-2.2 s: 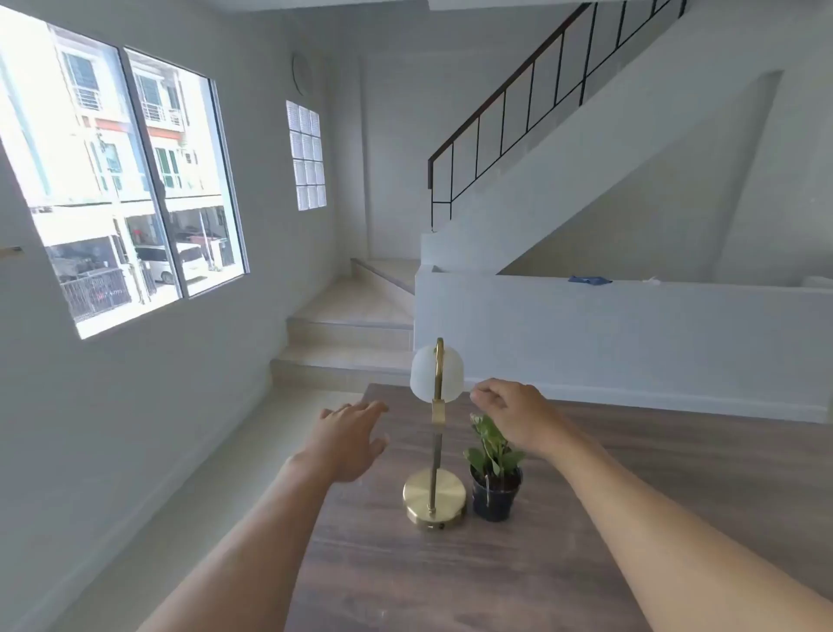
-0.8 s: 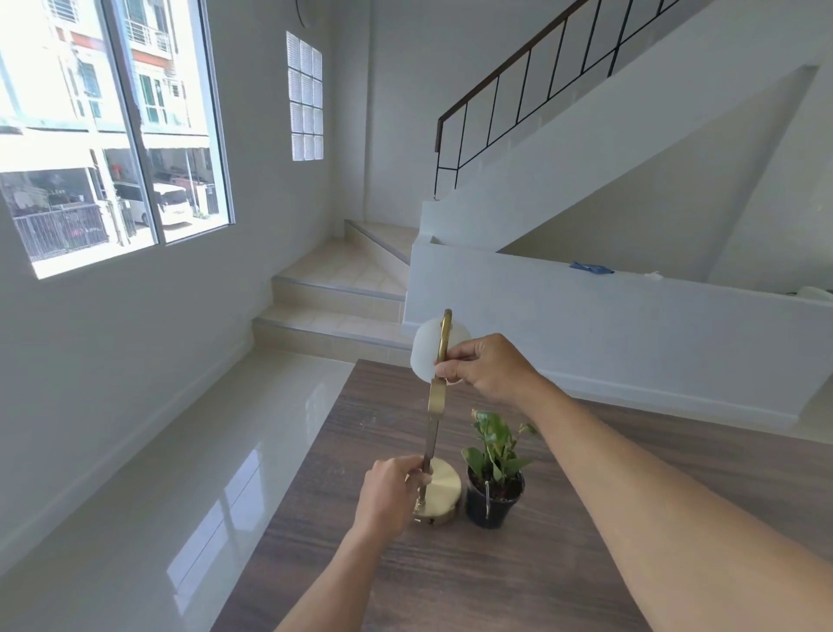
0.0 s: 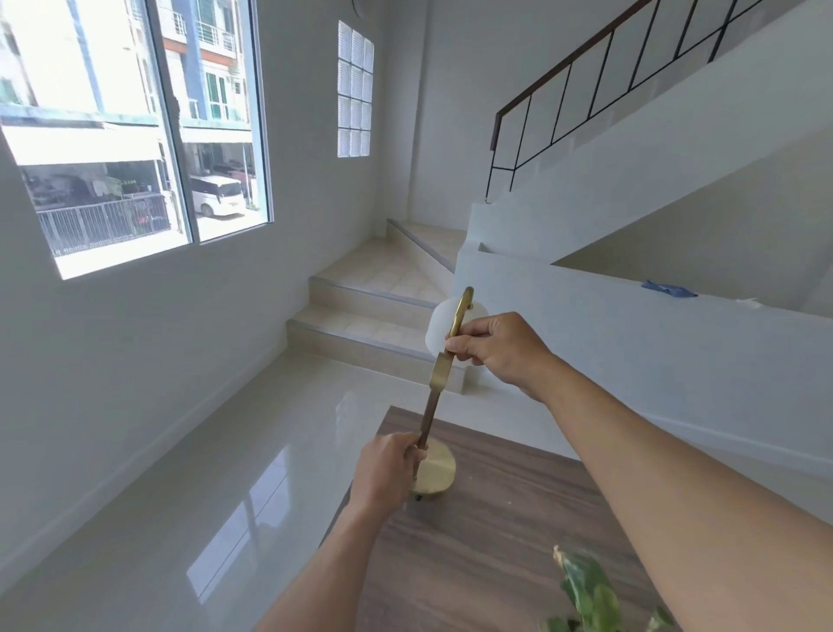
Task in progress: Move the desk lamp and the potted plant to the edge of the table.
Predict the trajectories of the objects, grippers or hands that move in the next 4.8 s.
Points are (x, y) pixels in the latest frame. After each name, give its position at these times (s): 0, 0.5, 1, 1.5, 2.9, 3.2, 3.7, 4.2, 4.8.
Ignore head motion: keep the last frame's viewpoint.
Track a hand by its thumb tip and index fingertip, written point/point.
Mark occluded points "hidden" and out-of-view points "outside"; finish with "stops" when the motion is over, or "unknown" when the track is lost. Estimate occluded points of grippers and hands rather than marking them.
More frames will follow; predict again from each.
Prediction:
brass desk lamp with white shade: (435, 394) (420, 367) stops
small green plant in black pot: (592, 599) (592, 599) (592, 599) (592, 599) (516, 476) (497, 423) (477, 416) stops
left hand: (417, 447)/(426, 451) (408, 414)/(416, 418) (409, 430)/(405, 437) (489, 551)/(485, 562) (507, 507)/(489, 478) (490, 449)/(473, 422) (466, 449)/(457, 420) (484, 495)/(475, 520) outside
right hand: (448, 345)/(444, 345) (425, 329)/(425, 328) (450, 350)/(445, 359) (699, 522)/(684, 530) (532, 518)/(535, 496) (506, 457)/(504, 438) (494, 466)/(489, 434) (528, 491)/(520, 519) outside

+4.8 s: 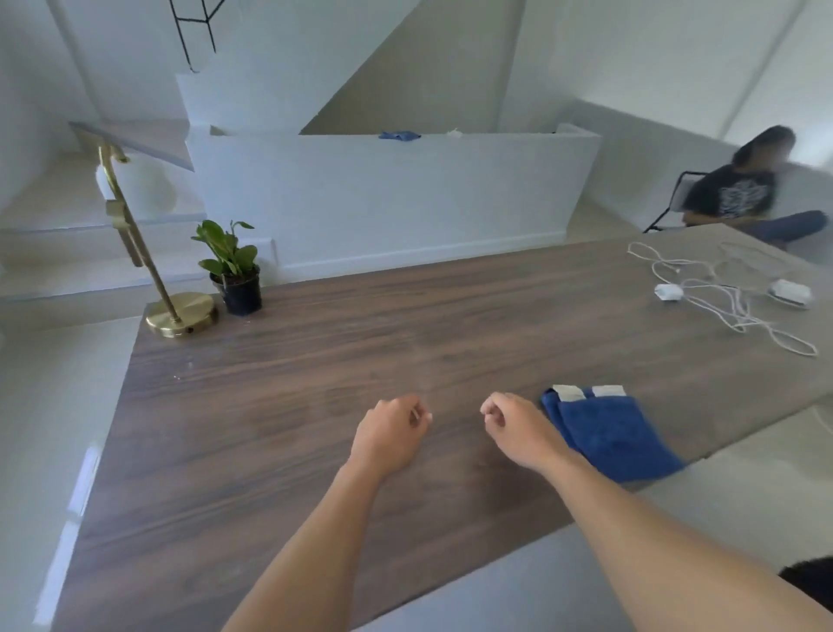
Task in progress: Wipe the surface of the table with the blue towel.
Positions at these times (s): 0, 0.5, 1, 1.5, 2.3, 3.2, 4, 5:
blue towel with white tags: (609, 433) (609, 433) (630, 432) (625, 387) (638, 349) (576, 289) (556, 436) (524, 367)
left hand: (427, 413)/(425, 420) (506, 435)/(504, 436) (545, 408)/(550, 383) (589, 374)/(575, 369) (577, 332)/(577, 292) (529, 282)/(519, 277) (435, 411)/(415, 394) (388, 371)/(376, 350)
right hand: (492, 416)/(484, 417) (588, 420)/(578, 397) (581, 397)/(583, 396) (613, 351)/(613, 350) (616, 295)/(621, 289) (659, 277)/(660, 269) (505, 429)/(508, 386) (499, 352)/(502, 332)

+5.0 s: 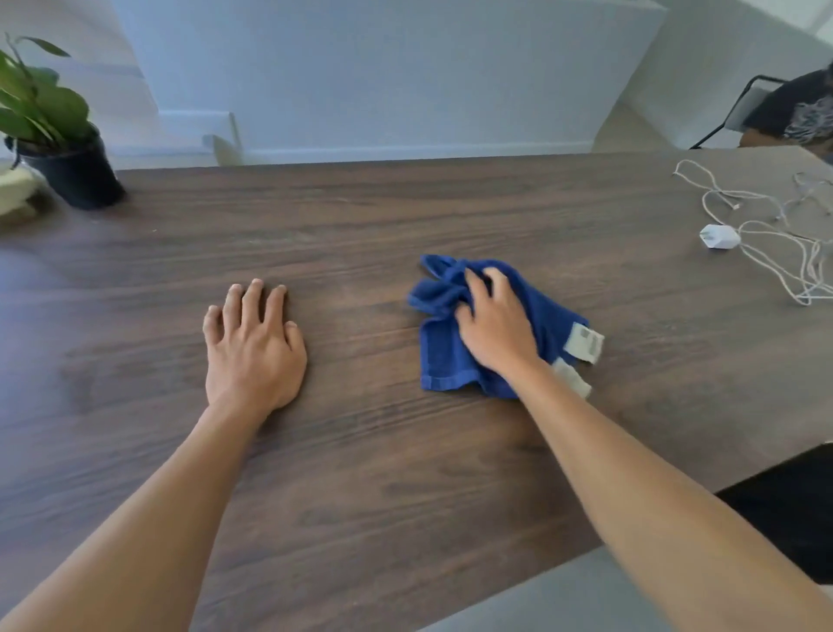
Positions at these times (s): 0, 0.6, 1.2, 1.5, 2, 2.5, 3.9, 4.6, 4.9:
blue towel with white tags: (495, 328) (496, 313) (516, 322) (419, 498) (417, 334) (423, 252) (427, 233) (340, 197) (265, 259)
left hand: (287, 323)/(275, 288) (281, 322)/(273, 294) (271, 320)/(266, 295) (272, 303)/(260, 274) (280, 306)/(273, 298) (285, 291)/(272, 260) (291, 308)/(261, 287) (228, 327)/(191, 296) (223, 331)/(182, 304)
right hand: (463, 304)/(473, 274) (439, 294)/(440, 264) (477, 309)/(469, 277) (393, 523)/(382, 448) (369, 327)/(371, 289) (383, 235)/(399, 209) (397, 216)/(402, 209) (309, 178)/(314, 172) (243, 252)/(249, 242)

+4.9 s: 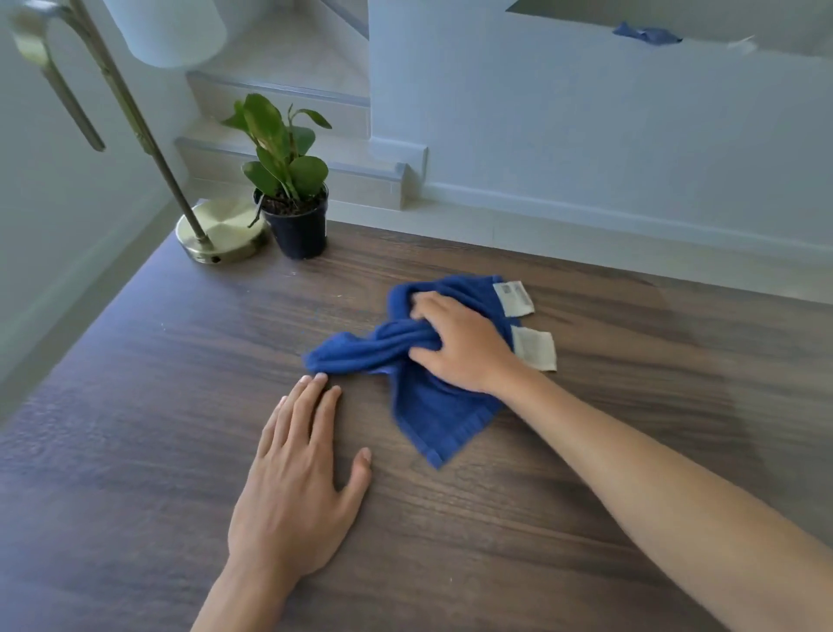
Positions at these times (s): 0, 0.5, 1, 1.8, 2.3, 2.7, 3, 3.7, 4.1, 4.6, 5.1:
blue towel with white tags: (432, 358) (429, 336) (520, 457) (539, 487) outside outside outside outside (343, 446) (351, 347) (375, 317)
left hand: (367, 451)/(337, 394) (357, 448)/(331, 400) (342, 438)/(324, 437) outside/(212, 576) outside/(204, 577) outside/(168, 572) outside/(126, 579) outside/(110, 544) (118, 594)/(109, 468) (245, 450)/(209, 379) (256, 436)/(227, 384)
right hand: (413, 346)/(422, 334) (407, 314)/(402, 298) (488, 440)/(471, 378) (472, 438)/(493, 391) (558, 588)/(604, 530) outside outside/(335, 588) outside (285, 434)/(291, 378) (301, 333)/(307, 303) (349, 292)/(359, 280)

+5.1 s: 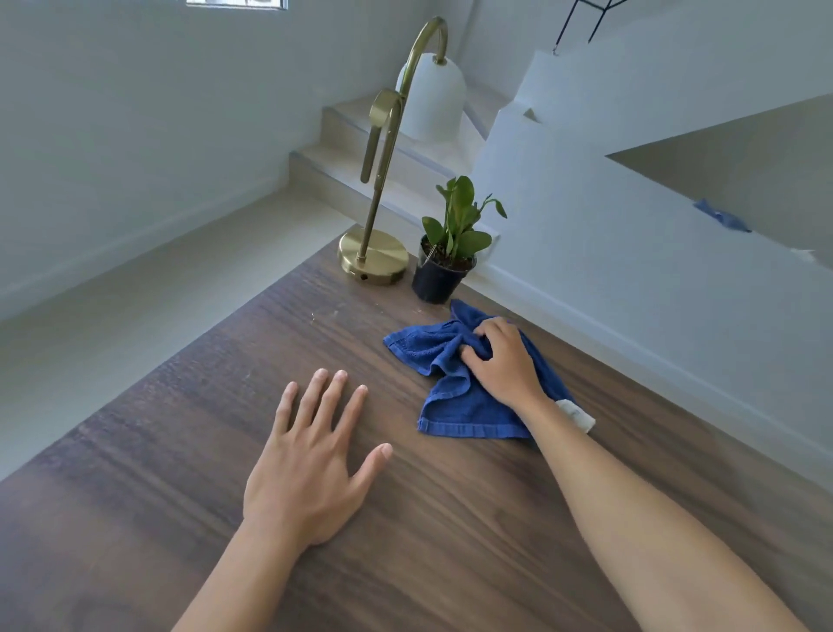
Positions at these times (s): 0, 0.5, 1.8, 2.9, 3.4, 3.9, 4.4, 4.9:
blue towel with white tags: (475, 375) (466, 356) (396, 365) (312, 364) (291, 354) (44, 614) outside outside
left hand: (387, 443)/(360, 388) (387, 443)/(361, 380) (303, 491)/(303, 430) outside/(11, 490) outside outside outside outside
right hand: (462, 347)/(471, 339) (444, 323)/(471, 298) (352, 331)/(383, 313) (271, 339)/(294, 322) (259, 335)/(283, 300) outside/(40, 548) outside outside/(19, 535)

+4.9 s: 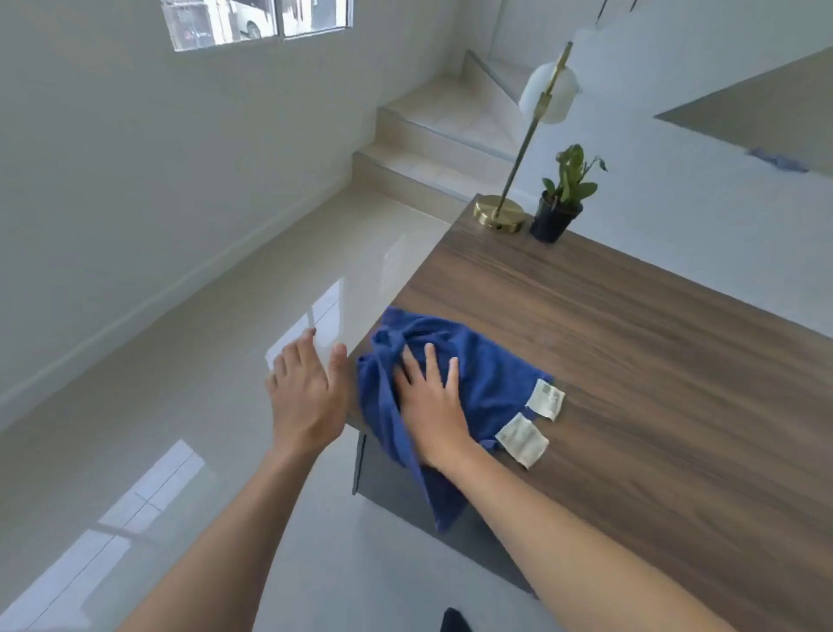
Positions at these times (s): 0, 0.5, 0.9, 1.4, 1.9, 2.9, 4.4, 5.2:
blue towel with white tags: (442, 397) (581, 396) (496, 403) (548, 368) (415, 387) (466, 300) (612, 289) (593, 315)
left hand: (334, 345)/(311, 333) (393, 348)/(362, 319) (391, 349)/(363, 315) (255, 335)/(284, 336) (243, 322)/(267, 323) (431, 282)/(416, 270) (523, 295)/(513, 270) (485, 293)/(474, 275)
right hand: (394, 390)/(399, 350) (560, 372)/(557, 350) (455, 411)/(478, 365) (479, 329)/(507, 311) (351, 366)/(390, 329) (442, 262)/(453, 243) (590, 253)/(590, 240) (545, 293)/(541, 277)

